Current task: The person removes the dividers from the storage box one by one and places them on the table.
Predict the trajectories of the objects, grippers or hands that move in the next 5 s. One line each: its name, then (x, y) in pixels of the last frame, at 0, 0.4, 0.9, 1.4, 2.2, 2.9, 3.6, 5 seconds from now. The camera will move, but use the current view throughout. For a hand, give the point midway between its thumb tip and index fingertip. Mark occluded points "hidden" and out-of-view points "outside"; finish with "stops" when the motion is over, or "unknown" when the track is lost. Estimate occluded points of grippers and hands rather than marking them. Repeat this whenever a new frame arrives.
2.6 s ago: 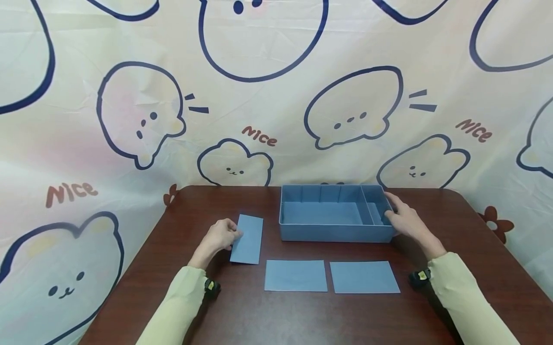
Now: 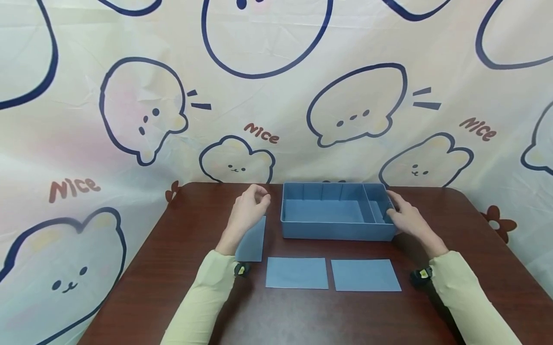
left hand: (262, 196) (273, 194) (290, 193) (307, 193) (328, 193) (341, 192) (353, 193) (364, 197)

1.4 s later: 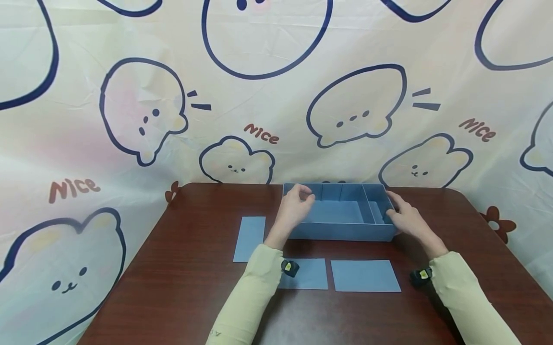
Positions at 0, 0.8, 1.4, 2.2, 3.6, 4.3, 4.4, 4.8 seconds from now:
left hand: (307, 194) (328, 194) (341, 192) (353, 193) (364, 198) (365, 201) (365, 201) (367, 205)

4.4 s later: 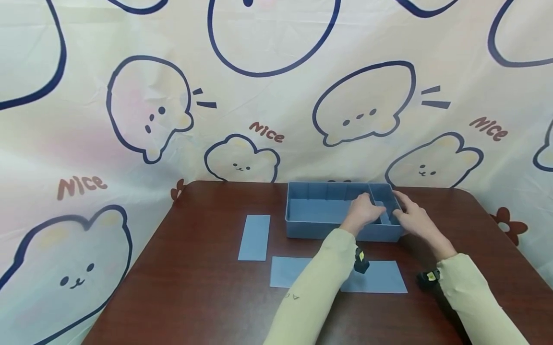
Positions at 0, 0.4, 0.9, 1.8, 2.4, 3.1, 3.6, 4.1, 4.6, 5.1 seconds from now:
blue plastic divider: (375, 202) (374, 203) (376, 203) (376, 202) (377, 200) (378, 198) (378, 196) (379, 193) (378, 189) (379, 187)

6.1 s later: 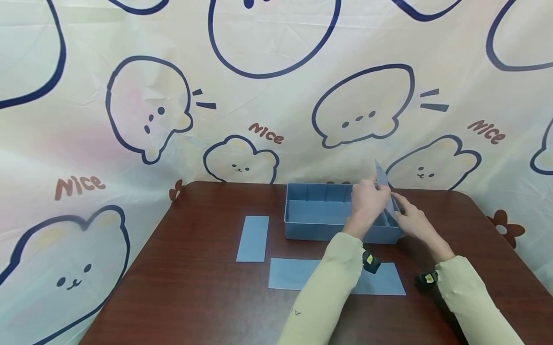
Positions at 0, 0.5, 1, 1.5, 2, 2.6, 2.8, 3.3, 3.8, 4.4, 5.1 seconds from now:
blue plastic divider: (385, 188) (386, 192) (383, 194) (379, 195) (373, 194) (366, 195) (363, 197) (354, 200) (345, 199) (331, 197) (308, 196)
left hand: (377, 187) (375, 187) (373, 187) (368, 188) (357, 185) (351, 189) (348, 193) (338, 196) (328, 196) (315, 194) (292, 195)

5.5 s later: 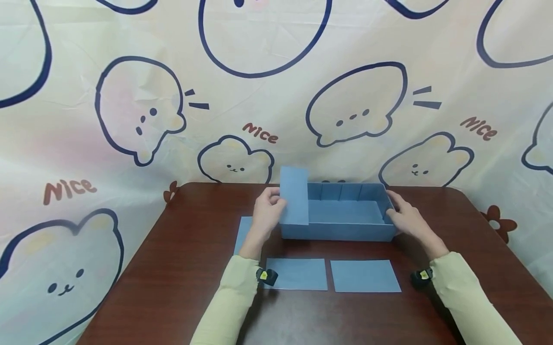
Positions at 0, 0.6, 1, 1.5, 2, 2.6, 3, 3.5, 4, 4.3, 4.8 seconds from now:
blue plastic divider: (294, 196) (287, 193) (279, 194) (273, 196) (262, 197) (251, 201) (239, 208) (227, 214) (218, 225) (216, 228) (214, 234)
left hand: (278, 195) (271, 191) (264, 194) (257, 195) (246, 195) (235, 201) (223, 208) (212, 214) (204, 223) (202, 226) (199, 235)

